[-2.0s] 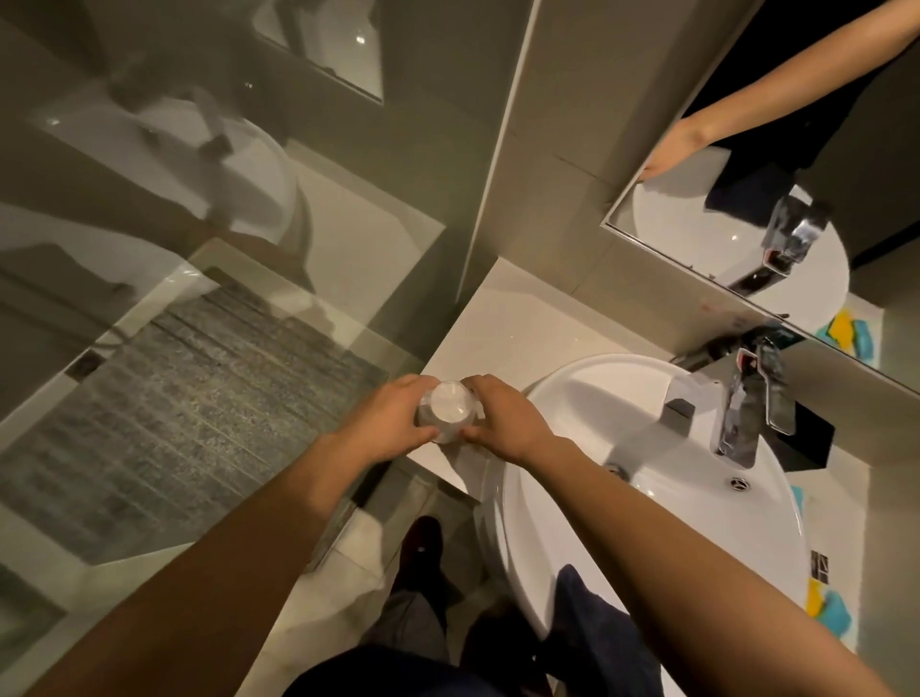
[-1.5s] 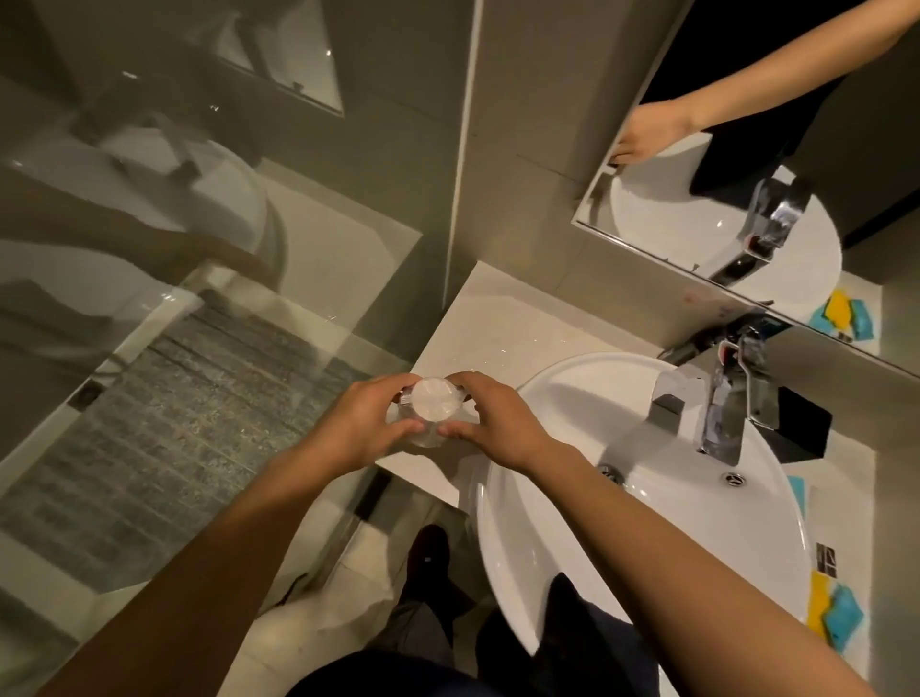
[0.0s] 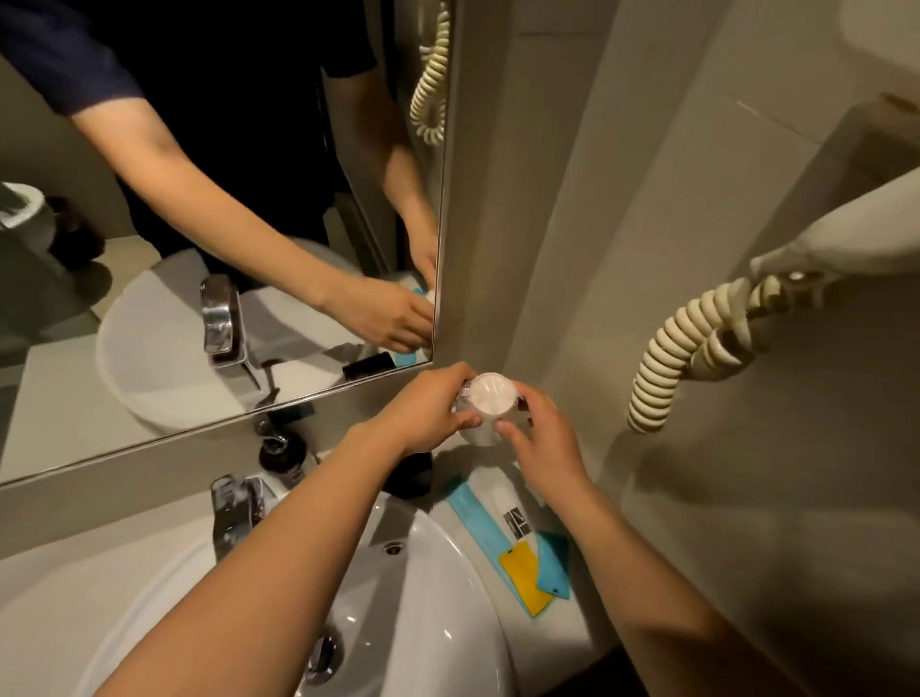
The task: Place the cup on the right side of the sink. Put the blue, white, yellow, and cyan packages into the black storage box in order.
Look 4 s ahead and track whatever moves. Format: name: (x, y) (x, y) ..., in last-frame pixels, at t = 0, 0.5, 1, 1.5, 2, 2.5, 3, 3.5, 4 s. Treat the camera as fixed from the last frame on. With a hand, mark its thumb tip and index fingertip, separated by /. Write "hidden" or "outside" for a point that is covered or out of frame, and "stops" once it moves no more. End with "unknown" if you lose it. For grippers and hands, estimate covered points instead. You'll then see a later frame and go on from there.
long blue package: (480, 529) (480, 529) (480, 529) (480, 529) (480, 529) (475, 526) (465, 454) (382, 418) (378, 418)
left hand: (478, 421)/(474, 387) (474, 421)/(469, 395) (472, 420)/(465, 398) (453, 412)/(435, 395) (380, 481)/(338, 462) (363, 499)/(329, 469) stops
right hand: (499, 423)/(503, 385) (493, 426)/(495, 395) (491, 424)/(495, 395) (506, 446)/(519, 421) (470, 499)/(482, 491) (469, 510)/(480, 510) (473, 433)/(475, 439) (388, 404)/(393, 409) (383, 413)/(384, 404)

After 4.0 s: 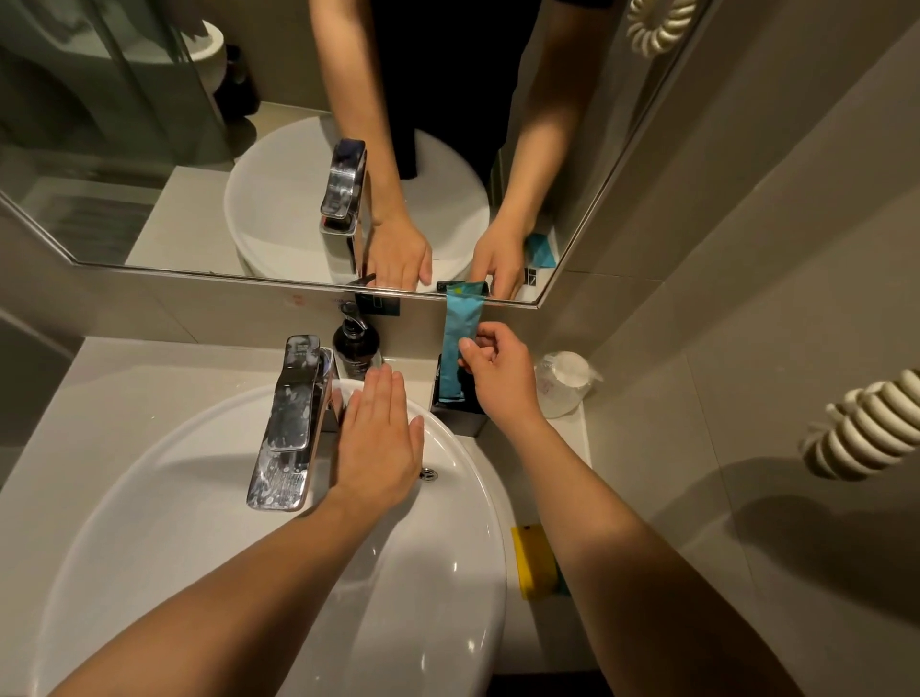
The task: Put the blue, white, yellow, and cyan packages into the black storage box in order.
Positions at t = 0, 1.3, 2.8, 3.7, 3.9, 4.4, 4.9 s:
long white package with black logo: hidden (546, 455) (484, 342) stops
small yellow packet: (533, 560) (533, 560) (533, 560) (518, 536) (527, 468) (466, 381) (452, 391)
right hand: (465, 340)/(467, 331) (560, 427)/(565, 447) (529, 389)/(530, 387) (534, 505)/(535, 513) (546, 448)/(545, 456) (483, 368)/(483, 375) (473, 375)/(471, 379)

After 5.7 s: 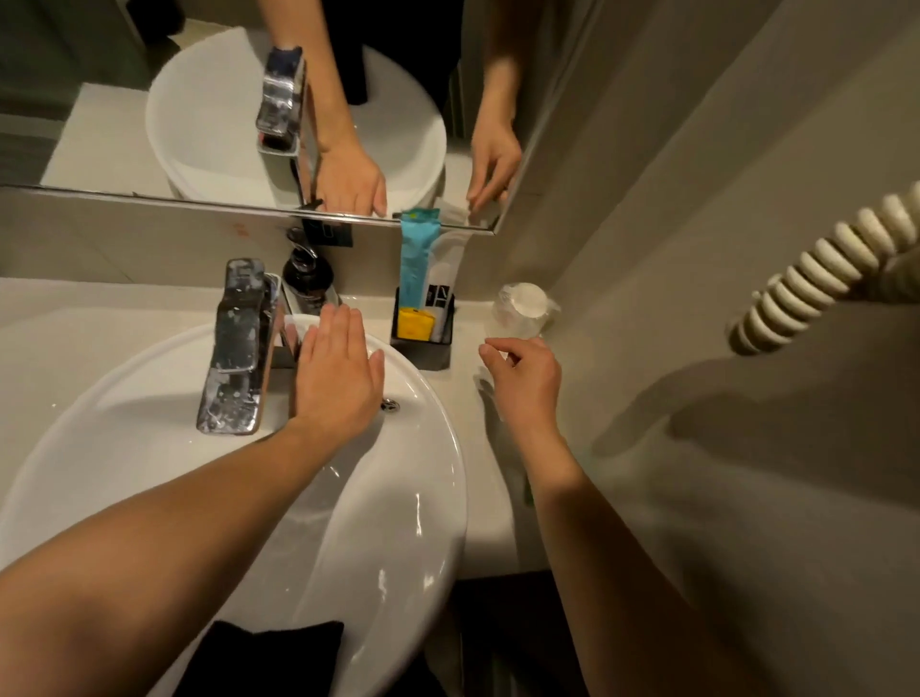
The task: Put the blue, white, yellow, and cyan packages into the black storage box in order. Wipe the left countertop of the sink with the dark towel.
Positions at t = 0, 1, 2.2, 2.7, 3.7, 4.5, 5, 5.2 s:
small cyan packet: hidden (522, 466) (425, 313) (421, 327) stops
dark towel: (266, 661) (266, 661) (266, 661) (266, 661) (266, 661) (273, 678) (151, 690) (62, 627)
left hand: (373, 352)/(347, 315) (372, 351)/(347, 315) (371, 348)/(348, 313) (373, 348)/(348, 311) (290, 510)/(292, 498) (254, 665)/(219, 649) (69, 696)/(81, 671) outside
right hand: (488, 345)/(490, 340) (525, 475)/(524, 450) (442, 295)/(441, 304) (435, 309)/(438, 315) (348, 530)/(363, 519) (281, 675)/(314, 649) (167, 665)/(201, 696) (87, 610)/(90, 617)

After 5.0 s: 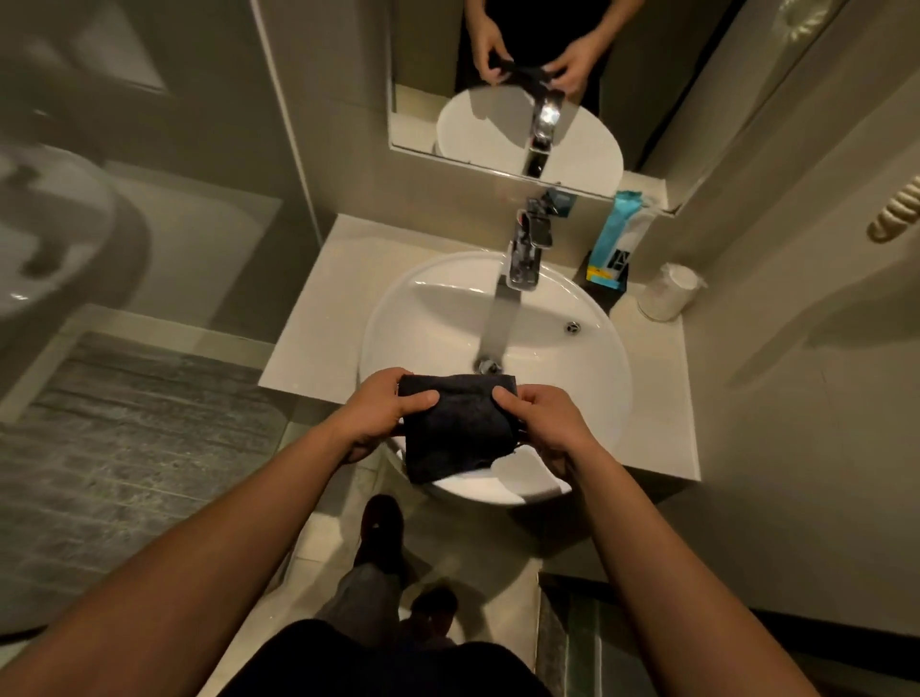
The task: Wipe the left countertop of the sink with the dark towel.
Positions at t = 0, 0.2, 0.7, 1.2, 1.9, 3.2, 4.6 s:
dark towel: (457, 423) (426, 370) (358, 256) (373, 247) (371, 249) (321, 339) (409, 246)
left hand: (438, 395)/(433, 394) (393, 351)/(396, 344) (319, 211)/(319, 212) (359, 225)/(350, 221) (384, 261)/(389, 237) (321, 345)/(332, 340) (415, 247)/(419, 238)
right hand: (490, 392)/(502, 417) (466, 346)/(457, 356) (392, 223)/(382, 236) (413, 233)/(429, 234) (416, 268)/(454, 249) stops

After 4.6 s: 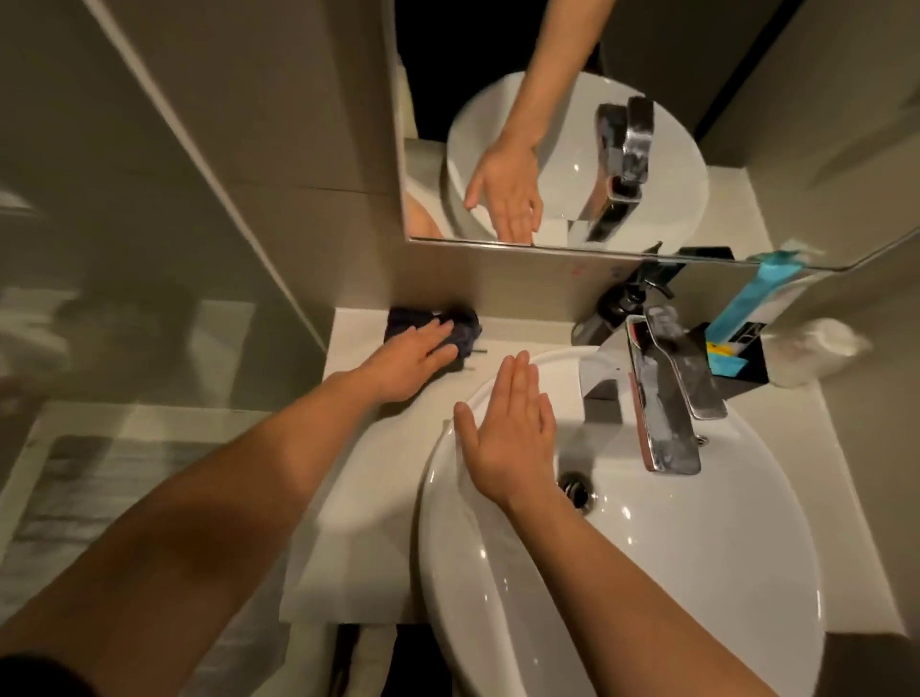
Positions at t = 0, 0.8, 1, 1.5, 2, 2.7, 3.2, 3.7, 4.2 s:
dark towel: (434, 332) (409, 390) (399, 416) (376, 501) (383, 644) (368, 389) (485, 335) (461, 351) (418, 394)
left hand: (450, 351)/(449, 327) (428, 418)/(433, 384) (421, 445)/(423, 407) (408, 533)/(406, 501) (426, 664)/(416, 615) (361, 356)/(377, 349) (502, 360)/(515, 337) (473, 379)/(487, 360) (438, 420)/(451, 399)

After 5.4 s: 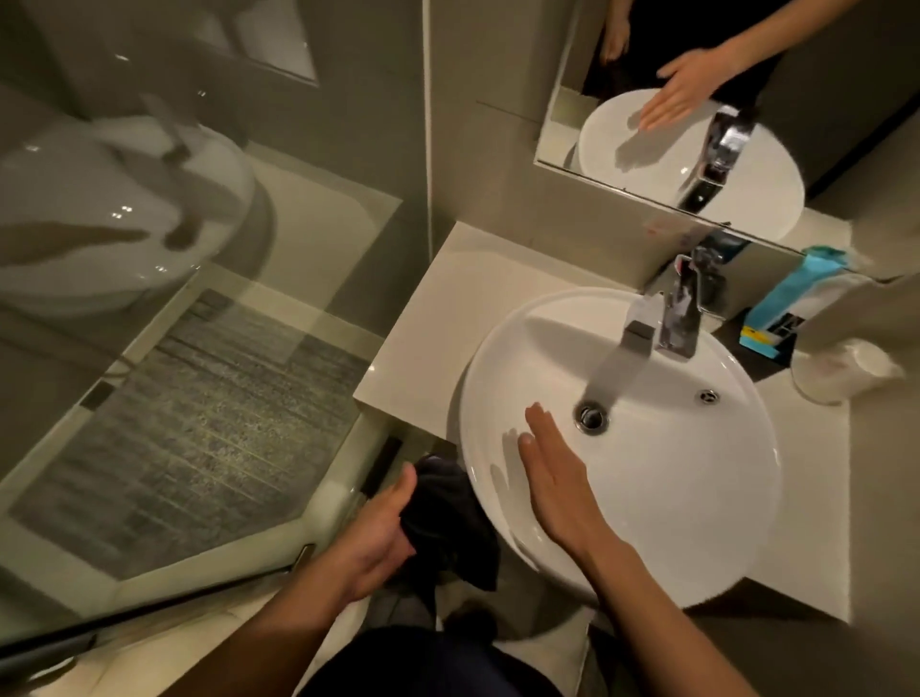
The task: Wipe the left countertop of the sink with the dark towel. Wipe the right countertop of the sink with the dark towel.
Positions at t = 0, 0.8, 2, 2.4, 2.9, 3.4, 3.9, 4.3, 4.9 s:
dark towel: (448, 520) (798, 578) (798, 423) (805, 419) (822, 429) (833, 469) (835, 541) (804, 657) (787, 412)
left hand: (409, 462)/(443, 474) (798, 573)/(813, 536) (757, 361)/(718, 310) (755, 362)/(714, 312) stops
right hand: (525, 435)/(531, 406) (866, 599)/(820, 557) (779, 451)/(783, 416) (765, 428)/(792, 398) (811, 435)/(808, 414) (818, 479)/(838, 460) (816, 551)/(836, 528) (884, 654)/(807, 635) (770, 419)/(757, 399)

